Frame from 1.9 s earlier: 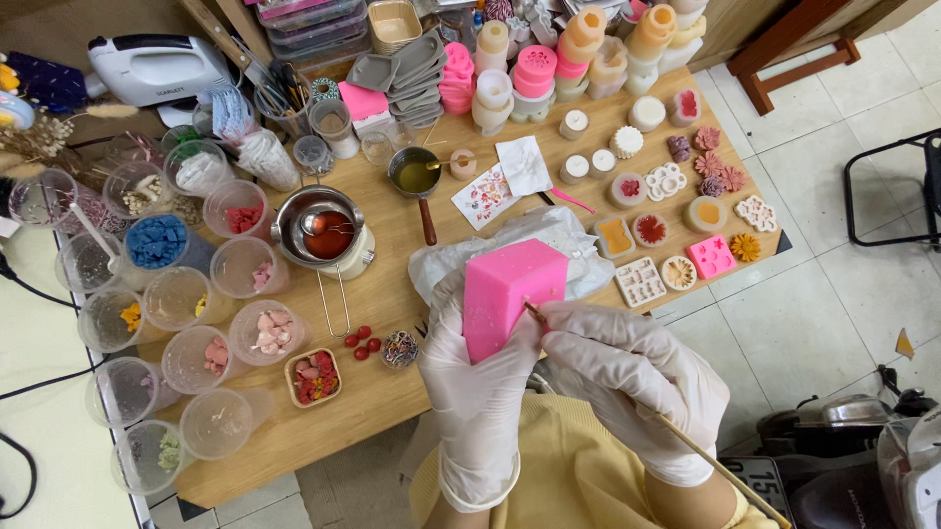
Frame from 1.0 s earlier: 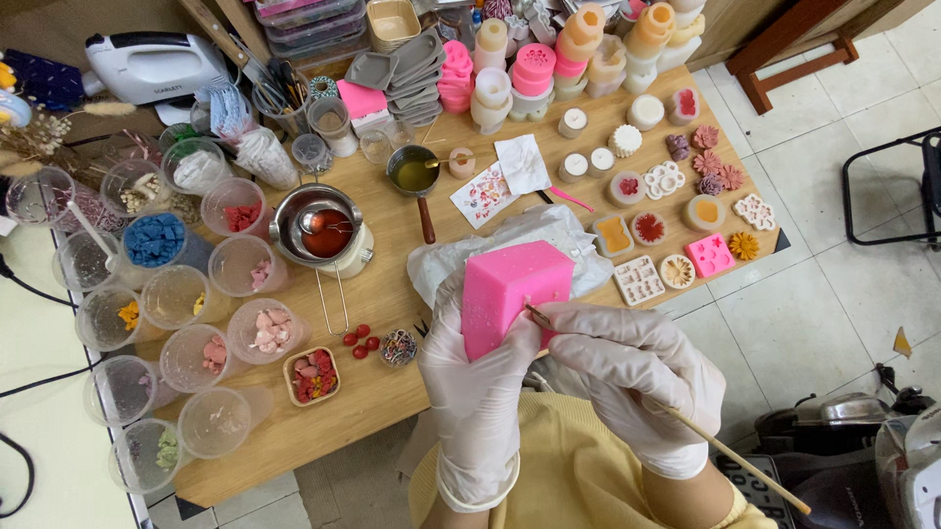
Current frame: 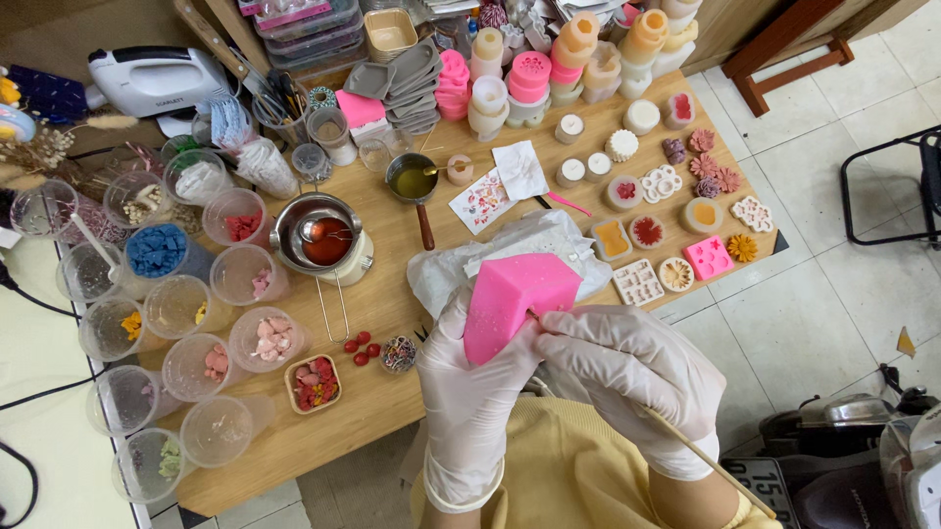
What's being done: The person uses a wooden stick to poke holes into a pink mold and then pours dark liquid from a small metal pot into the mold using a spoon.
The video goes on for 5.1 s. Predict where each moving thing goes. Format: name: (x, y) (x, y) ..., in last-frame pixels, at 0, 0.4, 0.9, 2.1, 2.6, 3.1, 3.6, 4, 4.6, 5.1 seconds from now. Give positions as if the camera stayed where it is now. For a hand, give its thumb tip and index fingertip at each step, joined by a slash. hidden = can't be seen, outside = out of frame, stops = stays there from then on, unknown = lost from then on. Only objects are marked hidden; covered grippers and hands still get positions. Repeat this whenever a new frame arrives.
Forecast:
pink four-cavity silicone mold: (518, 303) (517, 304) (518, 302) (532, 302) (521, 305) (510, 275) (511, 267) (499, 280) (503, 293) (498, 292)
long thin wooden stick: (654, 414) (658, 406) (658, 390) (679, 326) (664, 298) (668, 276) (658, 294) (628, 335) (615, 332) (681, 352)
left hand: (543, 325)/(519, 280) (547, 333)/(520, 280) (556, 327)/(533, 282) (565, 326)/(539, 278) (543, 315)/(517, 274) (468, 288)/(483, 253) (449, 264)/(498, 246) (431, 261)/(509, 246) (438, 270)/(509, 255) (426, 268)/(513, 250)
right hand: (545, 348)/(555, 329) (542, 358)/(550, 325) (562, 344)/(549, 317) (583, 318)/(582, 299) (598, 306)/(578, 294) (641, 285)/(604, 270) (610, 279)/(588, 273) (572, 321)/(556, 320) (552, 326)/(533, 330) (607, 344)/(581, 336)

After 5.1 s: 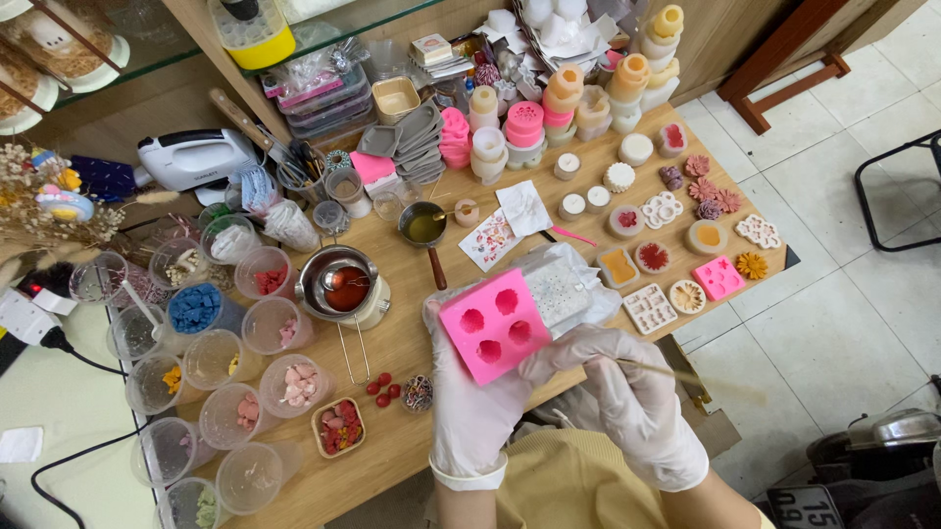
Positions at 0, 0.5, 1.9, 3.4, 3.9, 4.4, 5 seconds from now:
pink four-cavity silicone mold: (496, 326) (494, 300) (622, 382) (454, 343) (509, 312) (500, 311) (505, 301)
long thin wooden stick: (662, 372) (613, 339) (699, 344) (693, 299) (565, 249) (493, 234) (507, 227)
left hand: (427, 309)/(507, 286) (495, 331)/(477, 311) (673, 433)/(567, 364) (431, 337)/(438, 320) (510, 295)/(488, 289) (497, 301)/(470, 289) (480, 314)/(451, 294)
right hand: (593, 369)/(569, 362) (525, 350)/(553, 339) (573, 360)/(560, 350) (654, 261)/(662, 285) (530, 240)/(551, 232) (485, 240)/(483, 228) (500, 232)/(496, 220)

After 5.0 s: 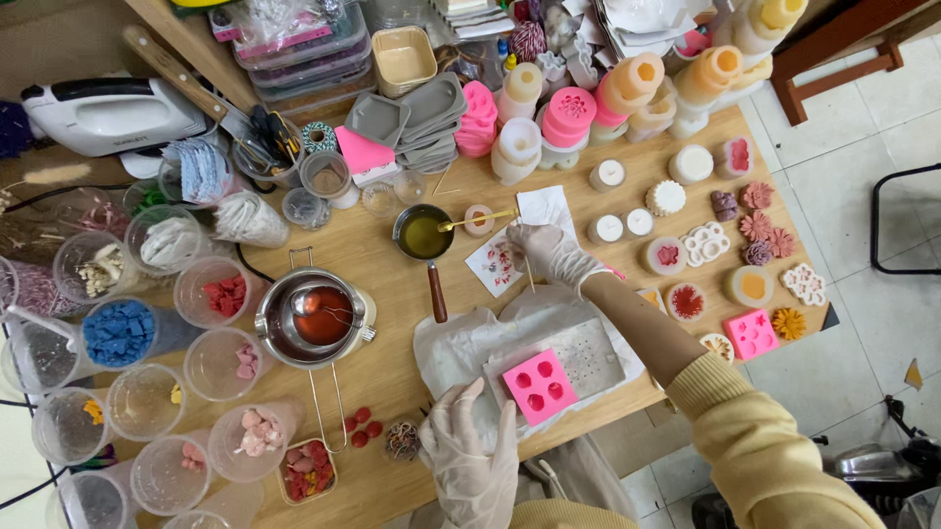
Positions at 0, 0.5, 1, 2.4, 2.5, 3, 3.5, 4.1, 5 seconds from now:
pink four-cavity silicone mold: (540, 386) (540, 386) (540, 386) (569, 398) (565, 385) (539, 427) (594, 481) outside outside
long thin wooden stick: (526, 257) (654, 480) outside outside outside outside outside outside outside
left hand: (513, 412)/(477, 383) (543, 457)/(531, 436) outside (612, 458)/(580, 397) (603, 432)/(567, 385) (505, 448)/(549, 407) outside/(591, 467) outside/(620, 510) outside
right hand: (517, 263)/(514, 247) (561, 468)/(639, 465) outside (750, 481)/(814, 505) (740, 481)/(807, 510) (708, 498)/(779, 502) outside outside outside

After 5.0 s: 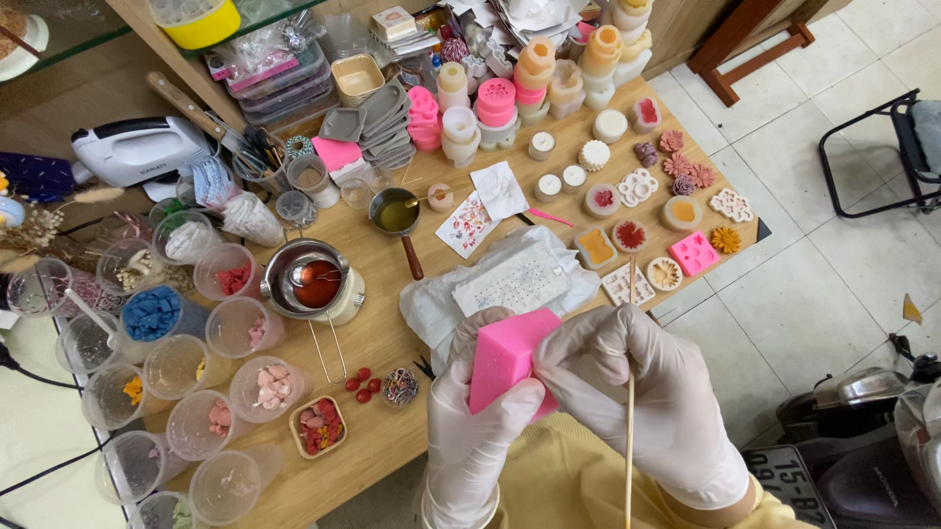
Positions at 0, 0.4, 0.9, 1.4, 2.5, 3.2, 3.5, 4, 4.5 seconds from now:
long thin wooden stick: (631, 394) (725, 408) (707, 430) (686, 443) (678, 447) (673, 453) (674, 448) (659, 461) (665, 425)
left hand: (534, 387)/(523, 330) (517, 392)/(493, 325) (517, 403)/(491, 328) (516, 402)/(490, 328) (513, 392)/(492, 328) (512, 388)/(488, 326) (514, 391)/(490, 324) (535, 388)/(505, 328) (539, 368)/(506, 323)
right hand: (548, 380)/(609, 376) (648, 358)/(653, 351) (594, 412)/(601, 407) (575, 416)/(595, 407) (564, 403)/(581, 400) (560, 403)/(582, 402) (560, 402)/(579, 399) (547, 404)/(570, 397) (543, 386)/(562, 376)

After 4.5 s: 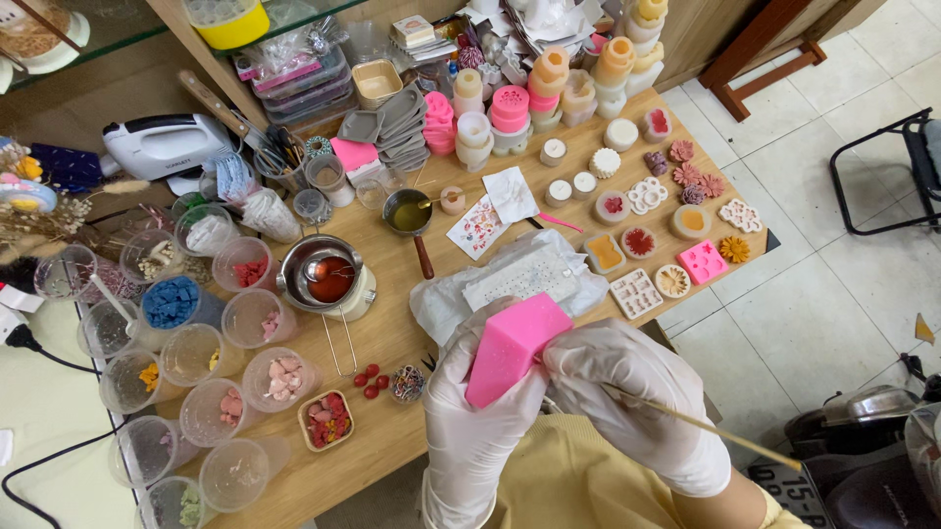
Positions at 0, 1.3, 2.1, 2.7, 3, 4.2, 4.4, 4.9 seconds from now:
pink four-cavity silicone mold: (515, 347) (501, 336) (505, 336) (522, 334) (535, 340) (513, 314) stops
long thin wooden stick: (669, 411) (614, 310) (611, 296) (623, 273) (636, 268) (649, 324) (601, 350) (585, 352)
left hand: (546, 359)/(515, 313) (523, 352)/(501, 308) (518, 346)/(510, 310) (513, 355)/(512, 306) (540, 369)/(490, 285) (463, 311)/(484, 287) (464, 311)/(481, 287) (464, 313)/(477, 291)
right hand: (550, 373)/(569, 362) (566, 325)/(548, 327) (569, 314)/(545, 313) (606, 285)/(571, 288) (615, 285)/(584, 287) (618, 315)/(589, 316) (564, 337)/(547, 342) (542, 337)/(529, 337)

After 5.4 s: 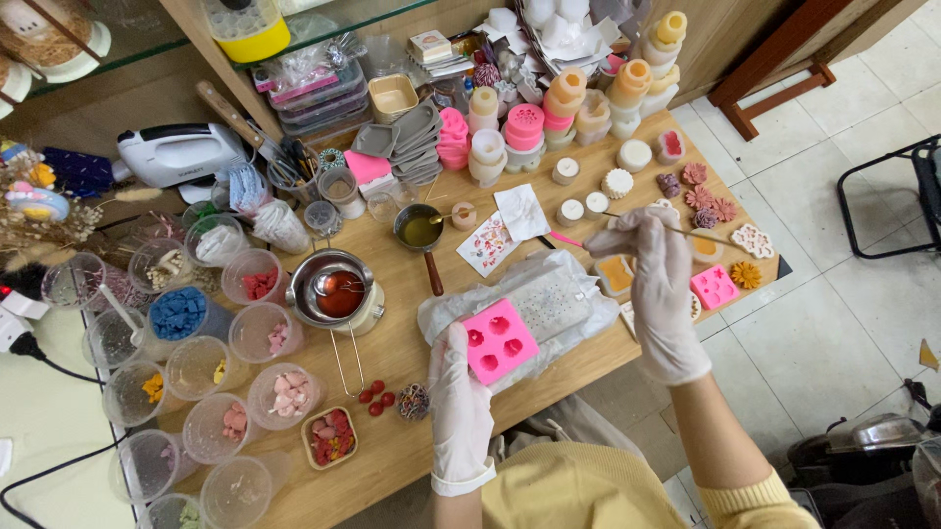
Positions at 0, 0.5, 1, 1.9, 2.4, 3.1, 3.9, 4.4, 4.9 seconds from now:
pink four-cavity silicone mold: (497, 341) (512, 394) (532, 370) (510, 327) stops
long thin wooden stick: (672, 229) (491, 226) (465, 241) (547, 255) (603, 304) (592, 292) (642, 370) (641, 368) (632, 381)
short white candle wick: hidden hidden hidden hidden (515, 324) (527, 361) (544, 411) (549, 411) (537, 393)
left hand: (451, 332)/(466, 323) (469, 357)/(473, 351) (497, 324)/(490, 319) (482, 294)/(483, 287) (505, 332)/(494, 330) (469, 343)/(484, 366) (532, 417)/(534, 426) (515, 413)/(529, 434) (500, 383)/(519, 414)
right hand: (653, 222)/(625, 227) (489, 231)/(479, 222) (475, 235)/(462, 231) (490, 286)/(530, 268) (532, 315)/(580, 307) (540, 307)/(587, 297) (550, 407)/(617, 378) (570, 419)/(620, 374) (553, 392)/(621, 381)

